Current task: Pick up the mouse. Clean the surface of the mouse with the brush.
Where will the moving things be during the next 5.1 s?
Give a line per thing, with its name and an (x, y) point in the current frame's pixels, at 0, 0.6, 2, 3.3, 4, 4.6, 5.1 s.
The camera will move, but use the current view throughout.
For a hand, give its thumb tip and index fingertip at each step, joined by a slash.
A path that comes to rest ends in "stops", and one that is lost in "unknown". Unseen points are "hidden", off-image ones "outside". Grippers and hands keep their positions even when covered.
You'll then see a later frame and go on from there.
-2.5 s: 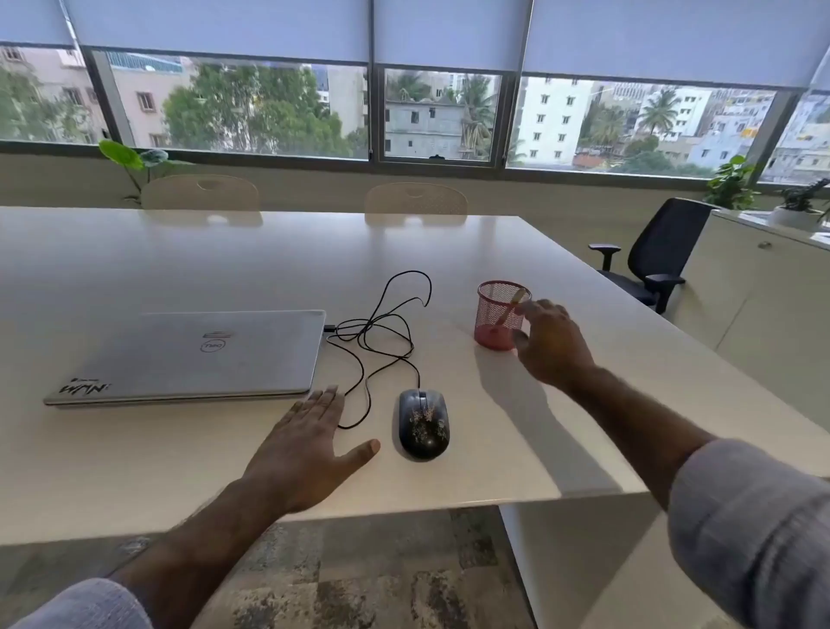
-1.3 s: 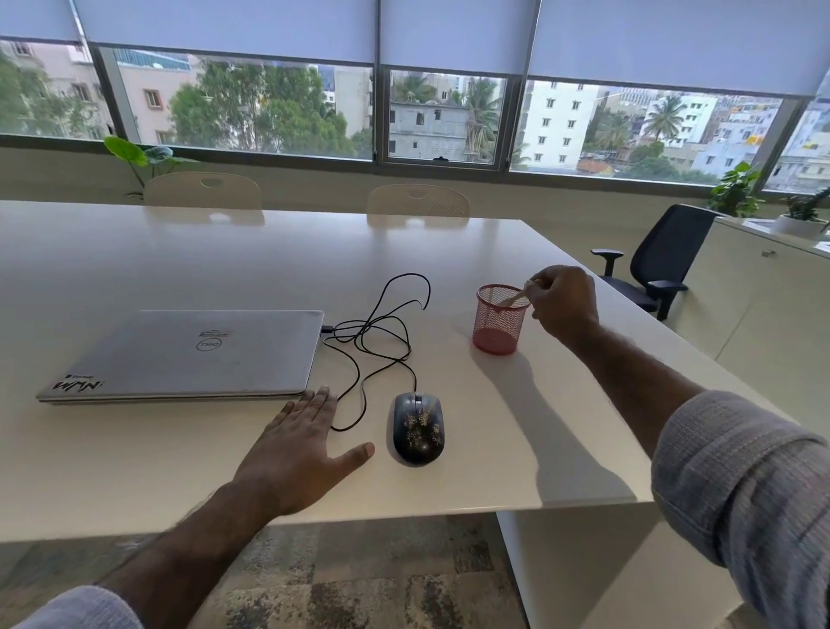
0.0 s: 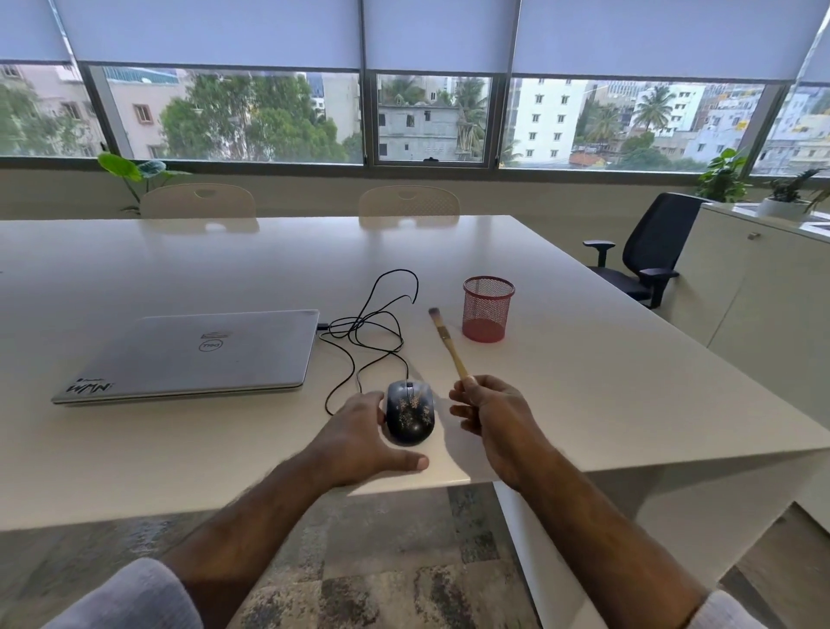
small wooden-handled brush: (449, 345) (426, 349) (392, 507) (466, 603) (449, 600) (435, 606) (429, 622)
black wired computer mouse: (409, 411) (411, 409) (347, 596) outside outside outside outside
left hand: (425, 462)/(391, 397) (421, 455)/(402, 404) outside/(343, 540) outside outside outside outside
right hand: (469, 384)/(452, 390) (451, 383)/(434, 391) (425, 559)/(395, 578) (481, 575)/(485, 578) (457, 573)/(461, 579) (438, 580)/(442, 587) (438, 590)/(441, 600)

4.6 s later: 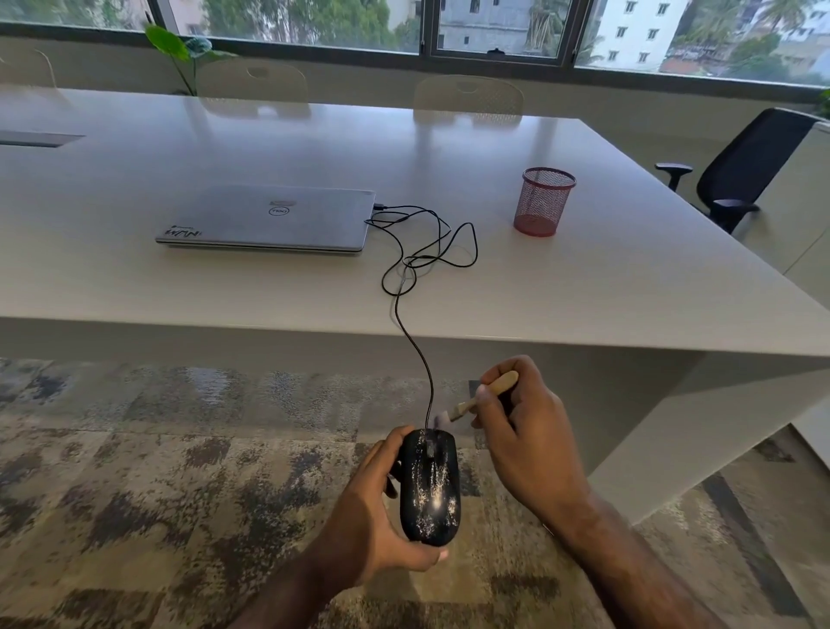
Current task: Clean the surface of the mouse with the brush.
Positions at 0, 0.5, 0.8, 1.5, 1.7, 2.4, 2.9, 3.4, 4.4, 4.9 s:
small wooden-handled brush: (475, 399) (468, 410) (476, 408) (474, 429) (491, 417) (485, 425) (471, 433) (469, 448) (483, 444) (499, 434)
black wired computer mouse: (429, 486) (426, 491) (425, 495) (420, 499) stops
left hand: (449, 559)/(427, 431) (449, 562)/(424, 435) (448, 569)/(423, 439) (443, 577)/(418, 447) (443, 582)/(414, 451) (441, 578)/(411, 443) stops
right hand: (479, 385)/(482, 388) (477, 393)/(480, 396) (482, 391)/(487, 396) (485, 406)/(488, 411) (498, 399)/(502, 404) (492, 407)/(494, 415) (479, 413)/(482, 420) (477, 424)/(479, 431) (497, 420)/(498, 425) (514, 414)/(515, 420)

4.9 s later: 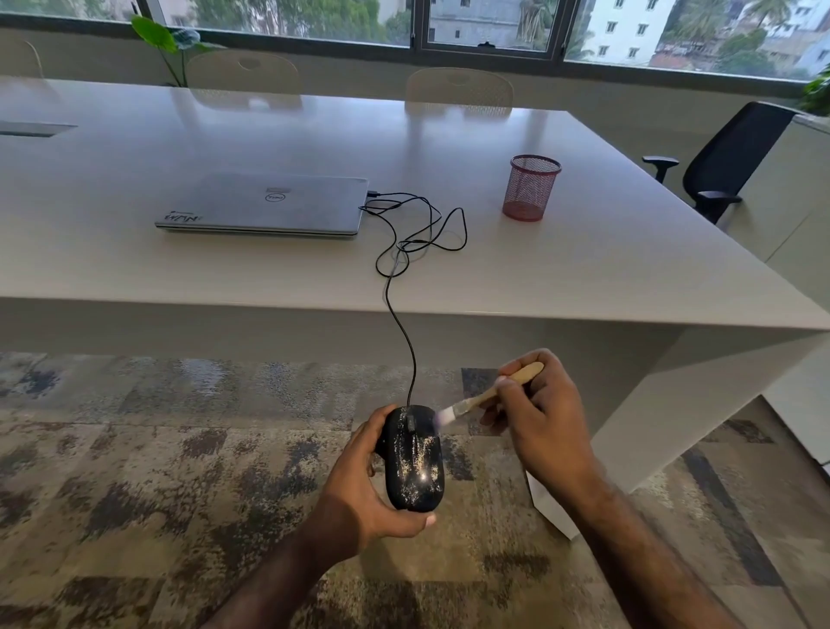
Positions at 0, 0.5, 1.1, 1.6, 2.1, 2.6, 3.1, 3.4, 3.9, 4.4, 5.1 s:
small wooden-handled brush: (488, 394) (493, 384) (486, 398) (482, 410) (484, 405) (485, 395) (476, 404) (494, 406) (480, 412) (478, 430) (479, 405)
black wired computer mouse: (414, 458) (411, 455) (413, 452) (411, 450) (411, 449) (410, 448) (411, 446) (409, 446) (407, 442) stops
left hand: (433, 527)/(408, 412) (433, 520)/(407, 409) (433, 517)/(411, 408) (429, 517)/(408, 407) (429, 512)/(406, 404) (432, 511)/(408, 405) (431, 507)/(409, 403) (426, 508)/(406, 401) (424, 507)/(399, 401) (426, 500)/(402, 398) (429, 499)/(403, 396)
right hand: (501, 376)/(502, 381) (514, 369)/(510, 371) (510, 383)/(505, 380) (506, 391)/(500, 387) (504, 386)/(500, 385) (500, 378)/(499, 381) (495, 385)/(493, 386) (509, 386)/(506, 389) (499, 393)/(496, 395) (492, 408)/(492, 410) (492, 393)/(492, 395)

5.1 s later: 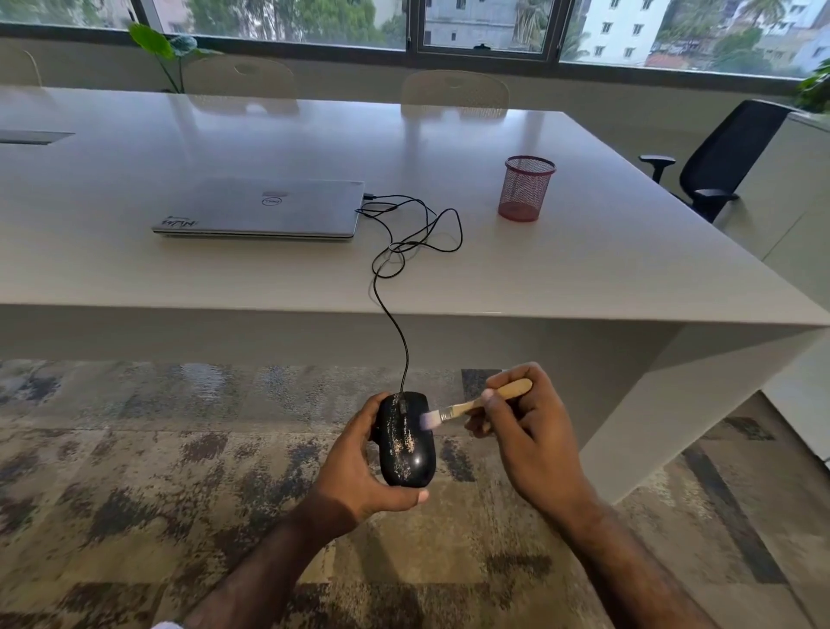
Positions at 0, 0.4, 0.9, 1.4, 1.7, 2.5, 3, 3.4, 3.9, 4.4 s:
small wooden-handled brush: (475, 405) (486, 404) (487, 420) (486, 432) (489, 405) (487, 406) (472, 409) (473, 407) (472, 397) (468, 388)
right hand: (488, 393)/(488, 394) (505, 389)/(502, 387) (508, 402)/(502, 400) (504, 408)/(497, 410) (510, 391)/(506, 390) (505, 391)/(503, 390) (486, 390)/(487, 394) (481, 386)/(482, 389) (481, 375)/(484, 381) (477, 367)/(482, 373)

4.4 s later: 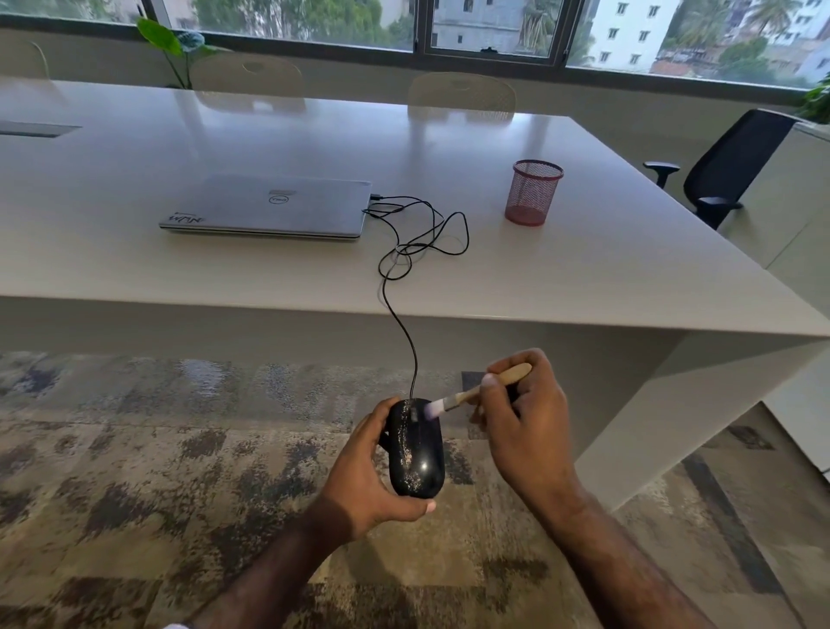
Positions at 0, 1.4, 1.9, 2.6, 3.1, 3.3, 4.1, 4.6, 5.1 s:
small wooden-handled brush: (476, 392) (437, 375) (434, 380) (418, 360) (448, 374) (455, 388) (454, 369) (453, 381) (454, 392)
black wired computer mouse: (415, 447) (415, 459) (417, 467) (417, 473) (405, 459) (405, 452) stops
left hand: (435, 511)/(408, 399) (434, 519)/(409, 407) (434, 527)/(410, 415) (431, 531)/(413, 424) (424, 525)/(399, 411) (423, 515)/(397, 402) (424, 507)/(399, 394) stops
right hand: (485, 371)/(490, 377) (441, 351)/(444, 353) (436, 355)/(440, 355) (410, 359)/(415, 357) (459, 360)/(456, 360) (474, 363)/(468, 363) (469, 355)/(463, 356) (465, 364)/(460, 364) (463, 366)/(459, 369)

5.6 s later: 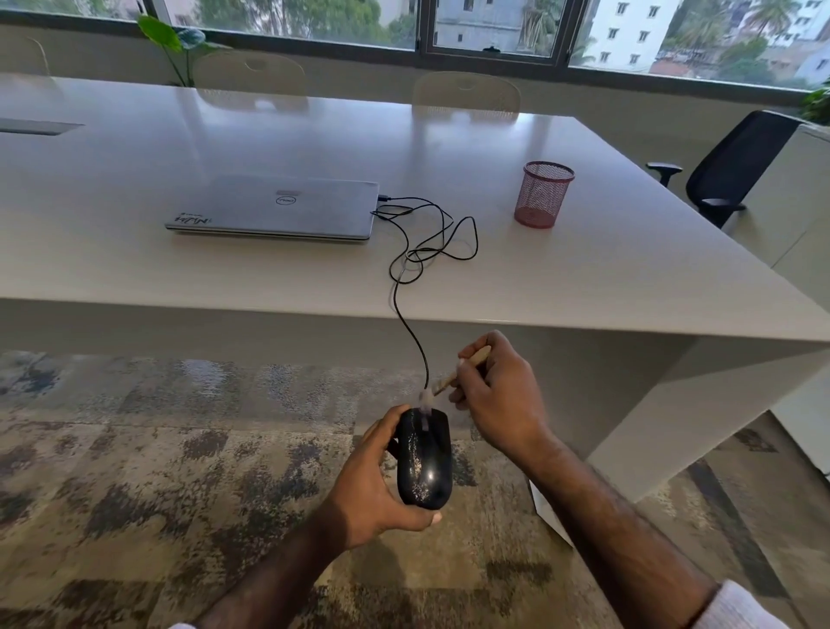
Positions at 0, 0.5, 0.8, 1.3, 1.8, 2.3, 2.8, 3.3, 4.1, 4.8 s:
small wooden-handled brush: (455, 376) (454, 378) (474, 377) (463, 374) (435, 391) (443, 385) (448, 382) (447, 383) (474, 415) (478, 405)
black wired computer mouse: (424, 458) (423, 459) (422, 459) (420, 460) (425, 464) (423, 463) (427, 462) (424, 462) (422, 465) (425, 436)
left hand: (441, 521)/(413, 404) (440, 525)/(413, 408) (438, 524)/(413, 408) (439, 524)/(412, 406) (438, 524)/(419, 408) (438, 523)/(416, 406) (438, 524)/(418, 409) (438, 524)/(418, 408) (426, 533)/(426, 408) (359, 448)/(371, 442)
right hand: (462, 357)/(462, 358) (463, 359)/(461, 360) (487, 353)/(482, 358) (474, 359)/(474, 358) (443, 367)/(442, 367) (448, 365)/(446, 367) (452, 368)/(451, 368) (449, 366)/(443, 364) (445, 419)/(449, 406) (459, 406)/(469, 398)

